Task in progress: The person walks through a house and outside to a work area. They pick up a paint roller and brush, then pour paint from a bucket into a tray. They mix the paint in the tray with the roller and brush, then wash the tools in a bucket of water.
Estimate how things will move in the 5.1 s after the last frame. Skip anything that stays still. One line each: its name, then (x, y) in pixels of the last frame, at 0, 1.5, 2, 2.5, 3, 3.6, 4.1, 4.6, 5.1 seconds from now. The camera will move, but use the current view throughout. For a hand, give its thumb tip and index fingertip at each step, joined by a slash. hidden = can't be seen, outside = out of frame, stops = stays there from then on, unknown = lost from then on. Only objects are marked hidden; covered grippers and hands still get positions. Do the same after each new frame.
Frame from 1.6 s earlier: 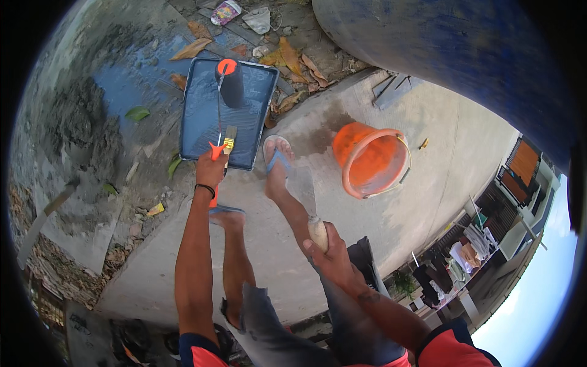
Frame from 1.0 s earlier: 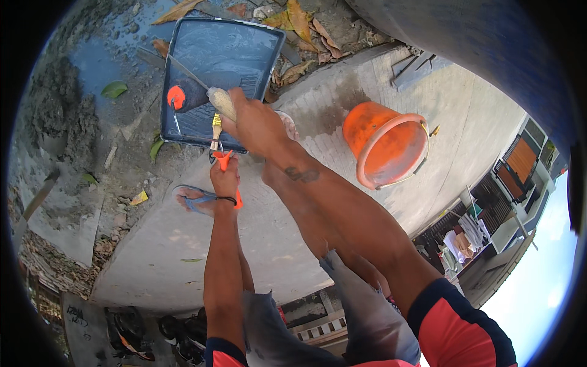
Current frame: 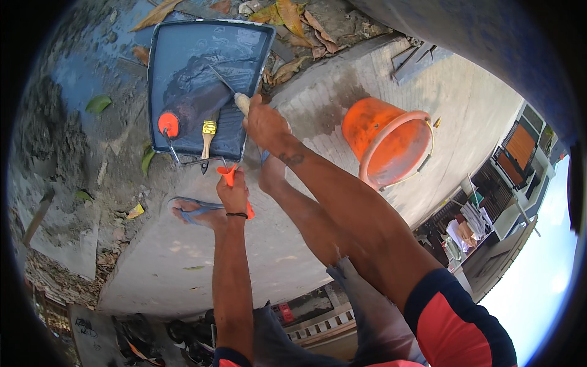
paint roller with orange handle: (195, 110) (194, 104) (178, 89) (172, 72) (183, 85) (196, 93) (193, 85) stops
scraper with wooden handle: (235, 95) (235, 95) (240, 106) (177, 60) (178, 88) (256, 109) (185, 98) (217, 95) (226, 92)
left hand: (239, 169)/(241, 172) (242, 165)/(244, 169) (242, 155)/(246, 156) (243, 138)/(247, 143) (246, 147)/(246, 150) (250, 161)/(253, 162) (253, 154)/(254, 155) (249, 151)/(252, 158) (251, 150)/(254, 154)
right hand: (245, 119)/(258, 107) (247, 121)/(259, 109) (253, 137)/(265, 121) (212, 104)/(228, 81) (208, 128)/(218, 105) (264, 139)/(277, 122) (207, 134)/(220, 110) (235, 131)/(247, 114) (241, 124)/(254, 111)

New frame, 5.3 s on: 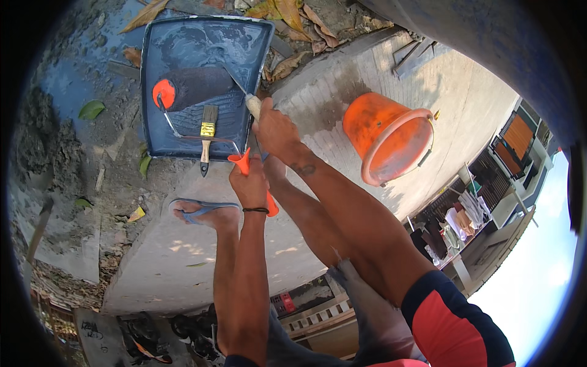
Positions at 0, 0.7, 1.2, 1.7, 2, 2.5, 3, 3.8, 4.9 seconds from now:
paint roller with orange handle: (194, 87) (173, 99) (183, 93) (185, 97) (186, 106) (173, 114) (176, 107) (187, 100) (180, 105)
scraper with wooden handle: (247, 95) (228, 98) (168, 108) (183, 116) (225, 111) (250, 133) (200, 100) (204, 111) (204, 123)
left hand: (253, 156)/(257, 158) (245, 158)/(248, 167) (247, 157)/(250, 161) (248, 161)/(250, 165) (254, 166)/(257, 172) (247, 168)/(249, 178) (247, 166)/(249, 175) (240, 173)/(243, 175) (238, 174)/(241, 178)
right hand: (250, 124)/(265, 113) (245, 128)/(256, 115) (208, 145)/(219, 118) (222, 150)/(231, 129) (246, 141)/(255, 125) (265, 160)/(272, 139) (220, 136)/(231, 117) (238, 144)/(246, 120) (234, 145)/(243, 128)

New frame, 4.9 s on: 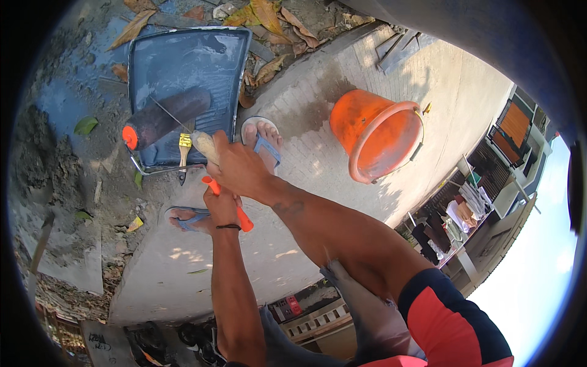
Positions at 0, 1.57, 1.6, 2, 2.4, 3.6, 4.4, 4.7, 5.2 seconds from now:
paint roller with orange handle: (168, 117) (176, 127) (174, 127) (170, 125) (167, 123) (191, 115) (187, 119) (186, 118) (182, 115)
scraper with wooden handle: (190, 132) (218, 119) (210, 124) (225, 128) (203, 106) (215, 122) (221, 118) (224, 112) (235, 110)
left hand: (227, 179)/(231, 183) (235, 183)/(238, 186) (234, 183)/(238, 186) (237, 180)/(240, 185) (240, 178)/(242, 186) (253, 177)/(256, 181) (248, 174)/(252, 181) stops
right hand: (220, 152)/(228, 135) (229, 147)/(237, 128) (229, 149)/(236, 130) (244, 151)/(251, 133) (223, 133)/(231, 116) (239, 155)/(247, 138) (238, 138)/(246, 121) (240, 142)/(247, 128) (254, 143)/(263, 128)

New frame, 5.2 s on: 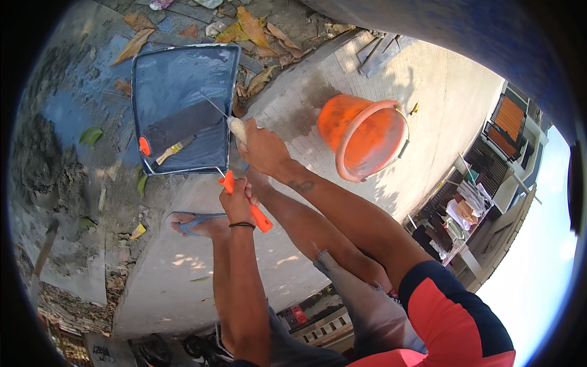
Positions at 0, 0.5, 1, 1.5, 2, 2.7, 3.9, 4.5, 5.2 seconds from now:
paint roller with orange handle: (182, 125) (179, 124) (185, 114) (186, 112) (186, 108) (162, 138) (137, 219) (112, 258) (111, 250)
scraper with wooden handle: (228, 118) (196, 120) (170, 137) (182, 132) (191, 121) (243, 101) (176, 221) (140, 257) (140, 253)
small paintbrush with yellow band: (174, 150) (174, 150) (174, 150) (174, 150) (174, 150) (174, 150) (174, 150) (181, 139) (195, 84)
left hand: (242, 178)/(244, 183) (243, 173)/(245, 181) (247, 165)/(249, 168) (241, 168)/(244, 170) (243, 168)/(248, 172) (215, 183)/(221, 193) (191, 249)/(201, 236) (156, 271)/(162, 255) (154, 267)/(160, 251)
right hand: (247, 148)/(255, 134) (222, 142)/(226, 127) (200, 162)/(209, 145) (204, 160)/(216, 140) (220, 148)/(232, 133) (246, 126)/(259, 118) (192, 243)/(193, 222) (163, 145)/(172, 151) (199, 109)/(217, 100)

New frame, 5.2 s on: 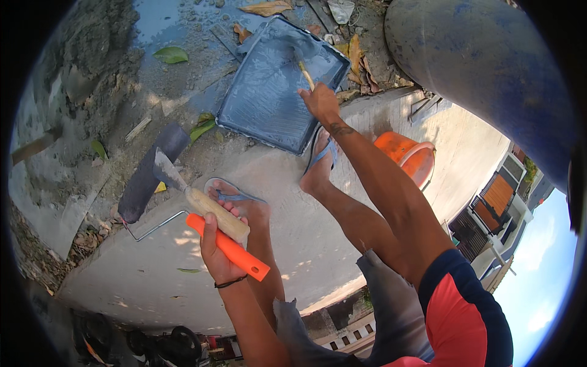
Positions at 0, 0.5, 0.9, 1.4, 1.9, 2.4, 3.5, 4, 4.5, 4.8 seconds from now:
paint roller with orange handle: (150, 174) (150, 171) (135, 178) (176, 149) (159, 163) (146, 232) (268, 117) (278, 81) stops
scraper with wooden handle: (191, 194) (189, 192) (186, 198) (224, 176) (208, 186) (266, 284) (335, 129) (330, 113) stops
small paintbrush with yellow band: (304, 71) (262, 132) (395, 36) (446, 69) (345, 72) (352, 147) (332, 123) (333, 119) (327, 136) (333, 147)
blue-stained paint tray: (283, 86) (285, 81) (348, 28) (386, 38) (317, 38) (292, 61) stops
left hand: (205, 216)/(217, 201) (200, 214)/(212, 200) (199, 216)/(208, 203) (230, 198)/(236, 189) (212, 206)/(221, 191) (282, 281)/(282, 258) (303, 174)/(302, 182) (291, 139)/(282, 148) (331, 150)/(334, 155) (323, 158)/(330, 167)
right hand: (297, 92)/(312, 94) (280, 151)/(285, 142) (401, 54)/(403, 59) (442, 72)/(432, 74) (374, 83)/(377, 78) (349, 185)/(334, 176) (324, 134)/(320, 140) (327, 126)/(323, 131) (357, 176)/(349, 172) (380, 184)/(369, 182)

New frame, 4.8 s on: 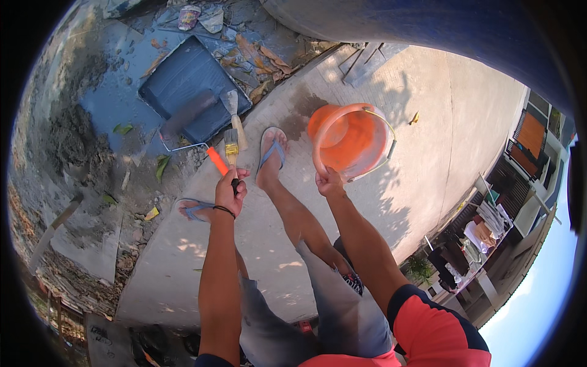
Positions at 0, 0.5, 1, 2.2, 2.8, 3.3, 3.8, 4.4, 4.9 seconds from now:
paint roller with orange handle: (188, 114) (188, 114) (188, 114) (188, 114) (188, 114) (188, 114) (188, 114) (188, 114) (198, 104)
small paintbrush with yellow band: (232, 154) (136, 231) hidden hidden hidden (211, 167) (187, 156) (174, 150) (176, 130)
orange plastic bucket: (350, 140) (450, 232) hidden outside hidden hidden (282, 190) (262, 180) (268, 170)
left hand: (229, 166)/(240, 171) (140, 240)/(150, 243) unknown
right hand: (335, 162)/(326, 163) (420, 268)/(411, 248) unknown

